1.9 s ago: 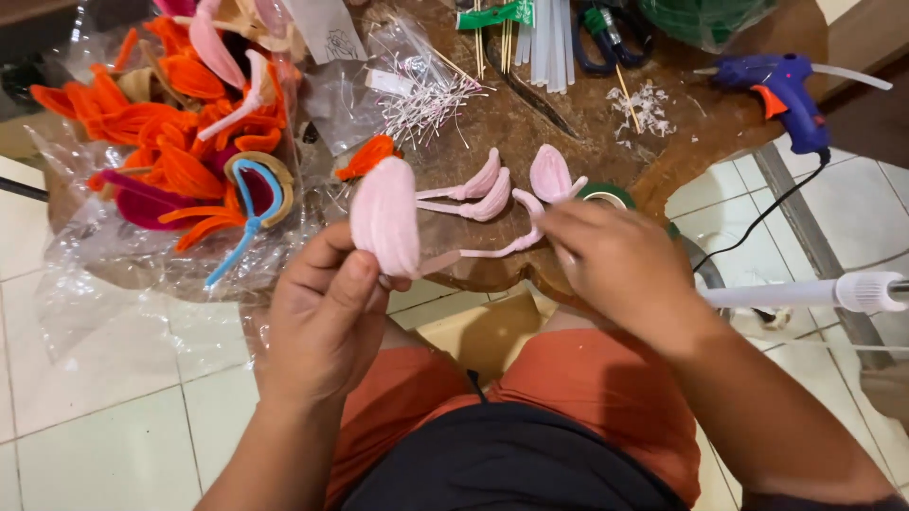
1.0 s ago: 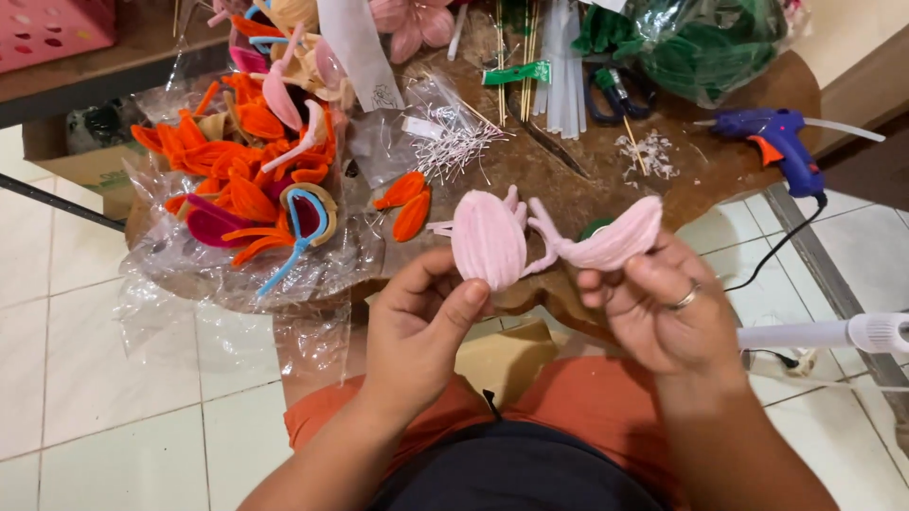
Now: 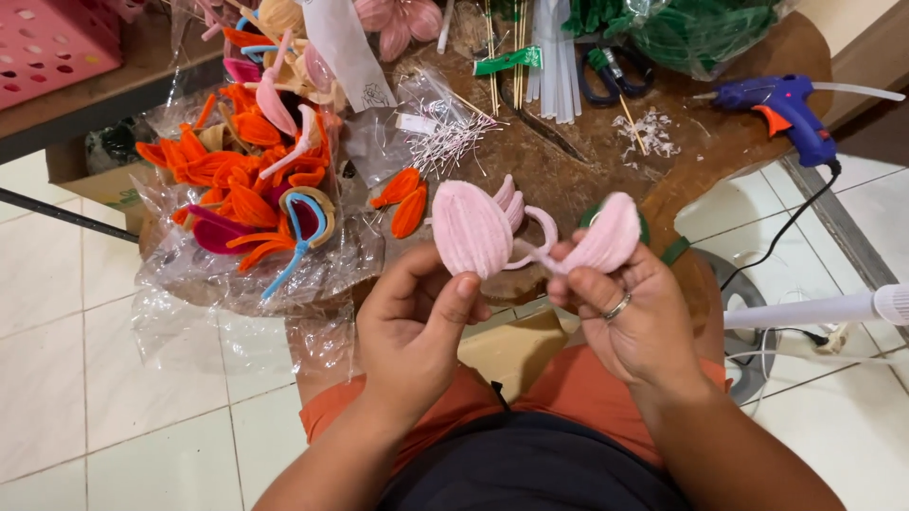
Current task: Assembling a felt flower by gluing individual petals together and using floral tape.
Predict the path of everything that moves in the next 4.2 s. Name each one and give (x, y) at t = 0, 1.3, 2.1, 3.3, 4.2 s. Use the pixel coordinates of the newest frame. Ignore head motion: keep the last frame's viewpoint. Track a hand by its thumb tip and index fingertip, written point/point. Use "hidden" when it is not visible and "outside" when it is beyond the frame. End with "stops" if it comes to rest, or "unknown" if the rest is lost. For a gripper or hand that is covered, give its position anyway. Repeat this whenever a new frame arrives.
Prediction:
pink pipe-cleaner petal: (472, 227) (490, 233) (496, 240) (513, 241) (514, 244)
pink pipe-cleaner petal: (606, 237) (590, 238) (567, 240) stops
left hand: (468, 278)/(463, 251) (481, 274)/(480, 251) (488, 261)/(491, 248) (495, 265)/(500, 247) (491, 265)/(499, 246)
right hand: (576, 272)/(580, 239) (556, 273)/(562, 264) (558, 261)/(557, 262) (554, 261)/(554, 255) (550, 269)/(553, 257)

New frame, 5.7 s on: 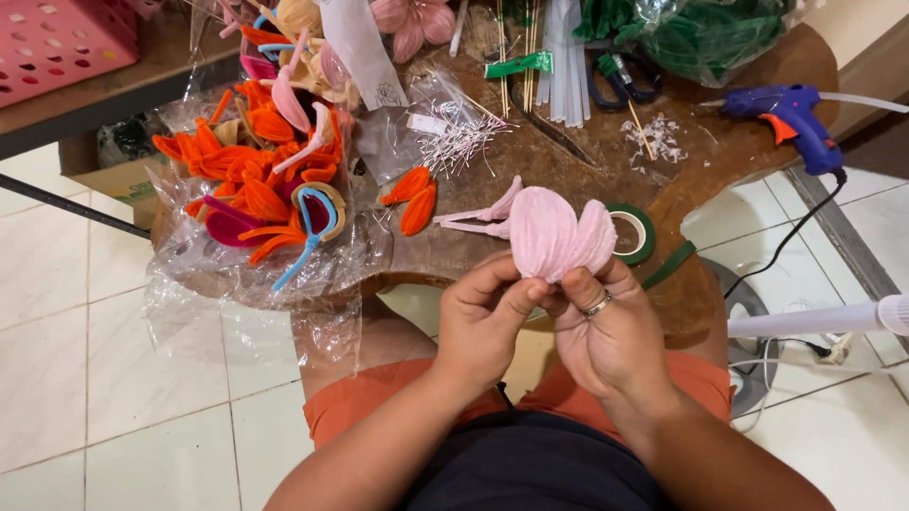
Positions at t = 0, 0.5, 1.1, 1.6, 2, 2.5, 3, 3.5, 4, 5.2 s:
pink pipe-cleaner petal: (541, 231) (542, 240) (545, 245) (540, 250) (536, 260) (540, 277) (550, 280) (553, 278) (529, 262) (540, 272)
pink pipe-cleaner petal: (592, 238) (595, 249) (612, 251) (604, 255) (594, 266) (611, 284) (617, 283) (621, 278) (592, 271) (601, 259)
left hand: (539, 279)/(542, 270) (542, 287)/(537, 285) (561, 298)/(549, 294) (556, 301)/(547, 298) (553, 306)/(541, 305) (555, 325)/(542, 319) (562, 322)/(554, 324) (568, 320)/(559, 318) (549, 307)/(539, 302) (566, 317)/(552, 305)
right hand: (568, 267)/(571, 262) (554, 277)/(555, 247) (556, 276)/(565, 263) (557, 276)/(558, 275) (551, 299)/(550, 281) (556, 304)/(560, 282) (578, 301)/(564, 290) (574, 286)/(566, 270) (605, 251)/(565, 263) (565, 280)/(562, 285)

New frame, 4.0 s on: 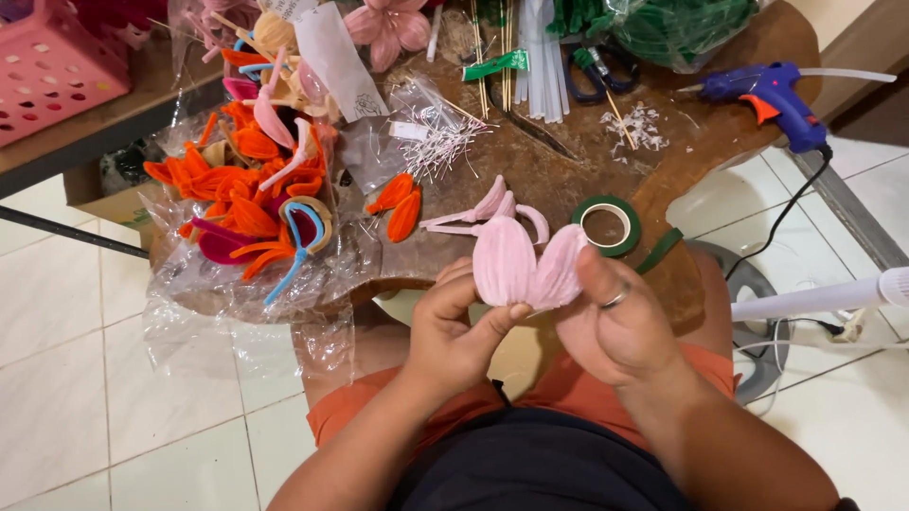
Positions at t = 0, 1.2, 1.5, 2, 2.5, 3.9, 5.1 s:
pink pipe-cleaner petal: (504, 261) (512, 271) (505, 266) (502, 274) (507, 273) (486, 240) (508, 250)
pink pipe-cleaner petal: (561, 267) (570, 253) (567, 252) (562, 266) (568, 260) (537, 239) (562, 248)
left hand: (526, 305)/(516, 300) (540, 313)/(526, 302) (529, 302)/(524, 300) (529, 306)/(521, 317) (535, 316)/(528, 311) (494, 277)/(509, 272) (513, 295)/(510, 301)
right hand: (572, 246)/(534, 261) (537, 276)/(534, 282) (535, 278)/(528, 286) (541, 298)/(523, 284) (537, 281)/(530, 284) (542, 246)/(510, 243) (526, 307)/(524, 283)

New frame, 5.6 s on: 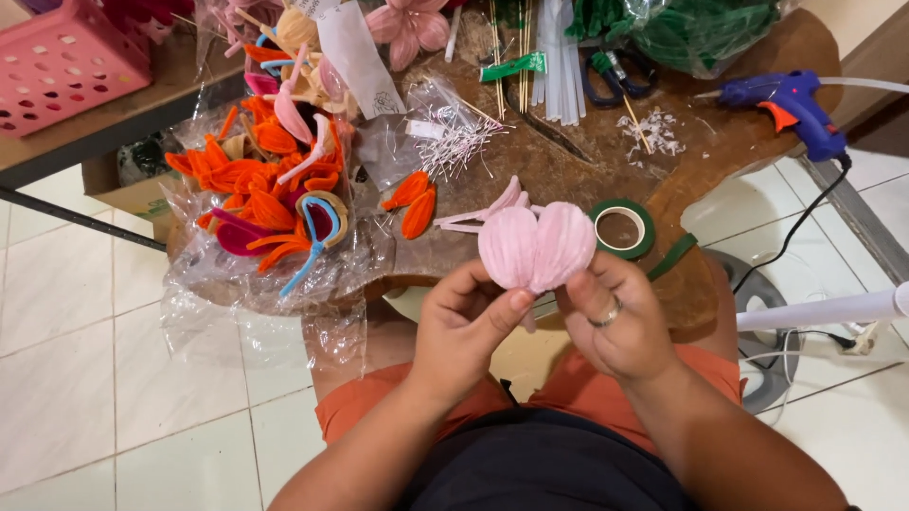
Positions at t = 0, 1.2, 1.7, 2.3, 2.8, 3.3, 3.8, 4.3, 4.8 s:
pink pipe-cleaner petal: (510, 247) (502, 243) (510, 260) (503, 215) (491, 224) (501, 239) stops
pink pipe-cleaner petal: (562, 243) (551, 234) (557, 251) (541, 214) (531, 211) (539, 218) stops
blue hot glue gun: (785, 99) (785, 99) (785, 99) (782, 91) (802, 168) (679, 340) (671, 333) (667, 333) (679, 326)
left hand: (530, 300)/(524, 279) (523, 263)/(526, 259) (530, 279)/(534, 289) (504, 234)/(537, 253) (495, 249)/(513, 242) (493, 254)/(513, 268) (493, 253)/(511, 269) (497, 254)/(513, 276) (502, 260)/(518, 277)
right hand: (556, 277)/(538, 269) (532, 291)/(533, 285) (535, 305)/(540, 294) (802, 125)/(852, 106) (785, 241)/(776, 204) (677, 374)/(696, 298) (668, 361)/(686, 292) (665, 361)/(660, 300) (665, 353)/(667, 301)

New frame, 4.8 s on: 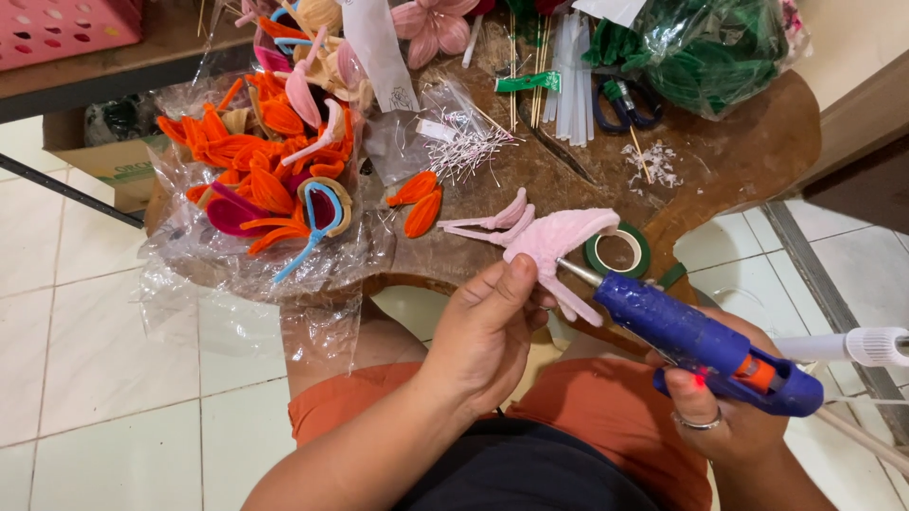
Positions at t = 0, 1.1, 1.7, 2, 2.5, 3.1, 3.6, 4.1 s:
pink pipe-cleaner petal: (525, 244) (526, 245) (521, 247) (522, 249) (484, 220) (478, 204) (425, 211) (415, 231)
pink pipe-cleaner petal: (571, 227) (570, 230) (566, 230) (567, 233) (519, 204) (516, 189) (463, 190) (455, 207)
blue hot glue gun: (699, 345) (721, 331) (734, 326) (726, 326) (822, 156) (775, 143) stops
left hand: (524, 265)/(538, 283) (523, 265)/(538, 279) (518, 265)/(535, 280) (516, 269)/(536, 285) (477, 236)/(507, 226) (468, 220)/(496, 231) (419, 232)/(441, 229) (406, 250)/(426, 256)
right hand: (671, 370)/(672, 321) (689, 351)/(670, 344) (699, 345)/(679, 341) (693, 352)/(678, 313) (824, 170)/(836, 168) (794, 140)/(802, 135) (770, 159)/(770, 143) (538, 254)/(525, 232)

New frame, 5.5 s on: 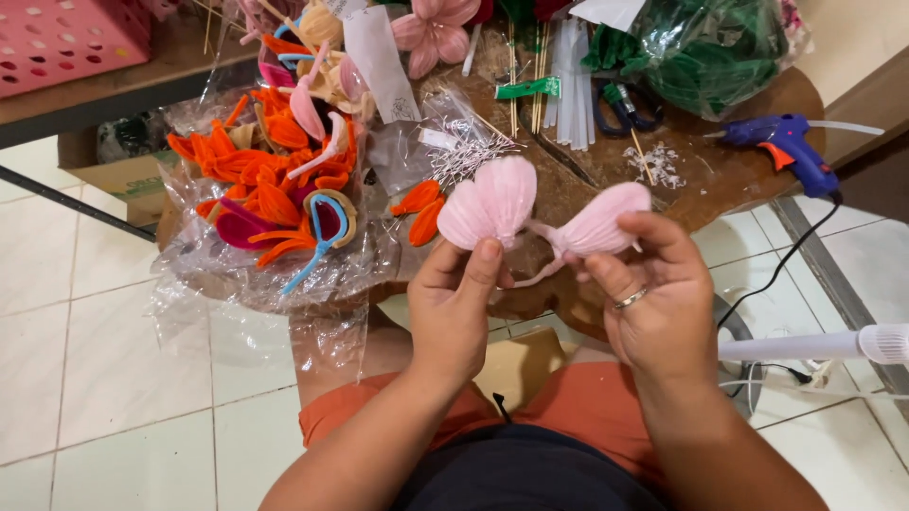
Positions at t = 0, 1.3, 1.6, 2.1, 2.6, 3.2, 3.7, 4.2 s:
pink pipe-cleaner petal: (464, 216) (466, 215) (475, 220) (498, 227) (500, 228) (505, 228) stops
pink pipe-cleaner petal: (506, 193) (515, 169) (521, 184) (538, 204) (541, 205) (548, 206) (551, 204) (559, 207)
left hand: (492, 240)/(500, 236) (518, 252)/(518, 232) (515, 253)/(515, 235) (526, 258)/(533, 244) (530, 259)/(537, 247) (531, 259)/(542, 252) (531, 260)/(542, 256) (535, 264)/(545, 249)
right hand: (592, 262)/(626, 216) (599, 261)/(629, 191) (614, 247)/(638, 183) (613, 248)/(641, 191) (608, 245)/(625, 194) (604, 245)/(623, 191) (604, 248)/(624, 191) (609, 252)/(630, 190)

